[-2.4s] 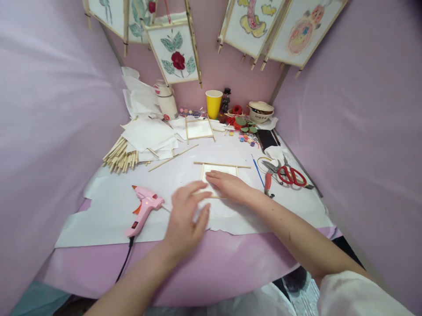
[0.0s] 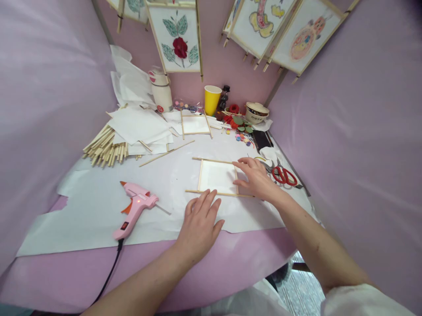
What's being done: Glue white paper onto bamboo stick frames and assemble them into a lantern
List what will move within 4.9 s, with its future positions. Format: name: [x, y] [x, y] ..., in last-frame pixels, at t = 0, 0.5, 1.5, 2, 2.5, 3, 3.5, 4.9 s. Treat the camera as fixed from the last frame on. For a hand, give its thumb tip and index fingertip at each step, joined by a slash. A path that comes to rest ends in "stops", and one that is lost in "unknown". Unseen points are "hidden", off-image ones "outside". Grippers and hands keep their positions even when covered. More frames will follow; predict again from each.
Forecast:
bamboo frame with neatly glued white paper: [218, 177] [218, 177] [218, 179] [209, 131] [202, 126] stops
bamboo frame with overhanging white paper flaps: [136, 125] [136, 125] [136, 125] [136, 125] [136, 125] [136, 125] [141, 125] [227, 153]
left hand: [219, 218]/[220, 202] [224, 221]/[221, 199] [224, 223]/[221, 202] [220, 226]/[226, 211] [224, 227]/[225, 211] [225, 229]/[224, 217] [224, 230]/[223, 220] [209, 203]/[207, 184]
right hand: [235, 181]/[231, 165] [231, 181]/[232, 153] [227, 163]/[226, 163] [219, 132]/[221, 133] [209, 122]/[212, 120] [140, 149]/[140, 136] [146, 132]/[140, 128] [255, 184]/[250, 167]

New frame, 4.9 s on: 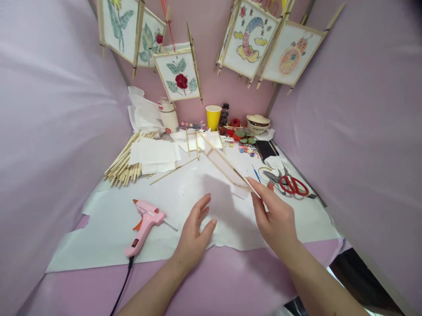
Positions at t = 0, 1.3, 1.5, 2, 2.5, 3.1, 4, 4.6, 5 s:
bamboo frame with overhanging white paper flaps: [228, 167] [211, 189] [212, 190] [212, 190] [219, 196] [224, 196] [216, 187] stops
pink hot glue gun: [148, 219] [148, 219] [148, 219] [148, 219] [148, 219] [148, 219] [148, 219] [195, 220] [257, 217]
left hand: [213, 218]/[211, 198] [202, 212]/[184, 194] [206, 218]/[192, 192] [223, 238]/[229, 219] [229, 248]/[240, 240] [234, 257]/[246, 256] [156, 249]/[156, 234] [190, 249]/[188, 253] [223, 218]/[220, 213]
right hand: [257, 197]/[249, 180] [245, 199]/[241, 195] [237, 208]/[236, 199] [235, 214]/[238, 210] [255, 203]/[255, 209] [240, 165]/[235, 161] [211, 214]/[210, 197] [212, 250]/[206, 228] [249, 225]/[238, 222]

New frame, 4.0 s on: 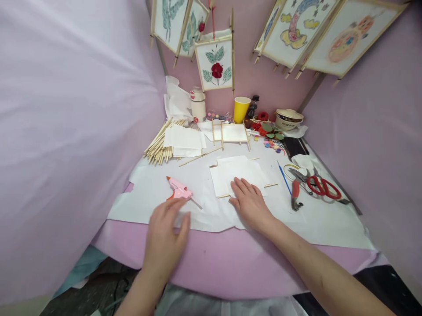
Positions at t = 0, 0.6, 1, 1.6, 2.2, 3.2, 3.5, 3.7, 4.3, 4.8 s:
pink hot glue gun: [179, 192] [221, 199] [280, 208] [253, 214] [249, 209] [252, 214] [253, 216] [256, 216] [259, 216] [267, 216]
left hand: [188, 215]/[188, 204] [218, 220]/[214, 224] [247, 201]/[244, 197] [220, 190]/[226, 182] stops
right hand: [233, 199]/[232, 183] [237, 225]/[230, 207] [274, 212]/[260, 208] [248, 219]/[245, 222] [242, 214]/[243, 220] unknown

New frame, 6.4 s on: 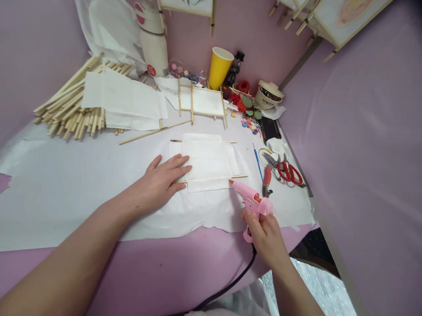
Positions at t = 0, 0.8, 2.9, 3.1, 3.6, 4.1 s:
pink hot glue gun: [253, 203] [254, 205] hidden [231, 208] [240, 205] [248, 203]

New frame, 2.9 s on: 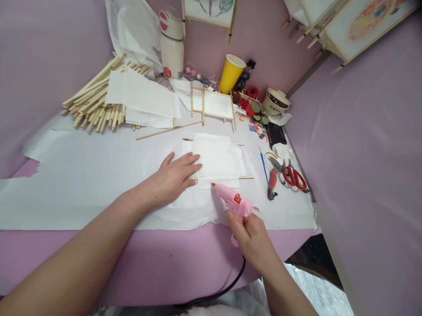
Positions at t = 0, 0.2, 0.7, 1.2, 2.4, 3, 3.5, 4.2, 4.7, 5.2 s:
bamboo frame with overhanging white paper flaps: [214, 160] [214, 160] [214, 160] [214, 160] [214, 160] [214, 160] [214, 160] [214, 160] [218, 160] [222, 169]
pink hot glue gun: hidden [241, 205] [249, 203] [256, 201] hidden [252, 203] [191, 194] [107, 183] [111, 183] [111, 183]
left hand: [194, 179]/[202, 167] [194, 179]/[202, 167] [194, 179]/[202, 167] [194, 178]/[202, 168] [193, 178]/[202, 168] [214, 211]/[214, 198] [185, 228]/[187, 221] [161, 190]/[162, 186] [184, 177]/[187, 180] [189, 191]/[188, 195]

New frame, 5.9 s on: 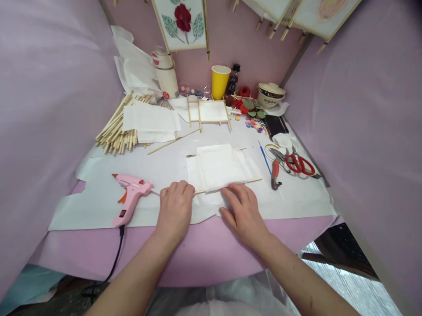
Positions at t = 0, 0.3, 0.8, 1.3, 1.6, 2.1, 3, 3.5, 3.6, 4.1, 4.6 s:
left hand: [190, 193]/[193, 197] [190, 193]/[193, 197] [190, 193]/[193, 197] [197, 197]/[198, 187] [230, 207]/[231, 190] [230, 206]/[229, 191] [235, 210]/[231, 187] [235, 211]/[231, 188] [234, 213]/[231, 188] [230, 213]/[223, 189] [224, 216]/[217, 188]
right hand: [224, 206]/[223, 191] [223, 206]/[221, 190] [220, 204]/[218, 188] [232, 199]/[232, 181] [244, 198]/[237, 187] [238, 194]/[232, 181] [232, 194]/[230, 177] [234, 196]/[233, 178] [236, 198]/[235, 179] [240, 195]/[236, 180] [243, 194]/[242, 180]

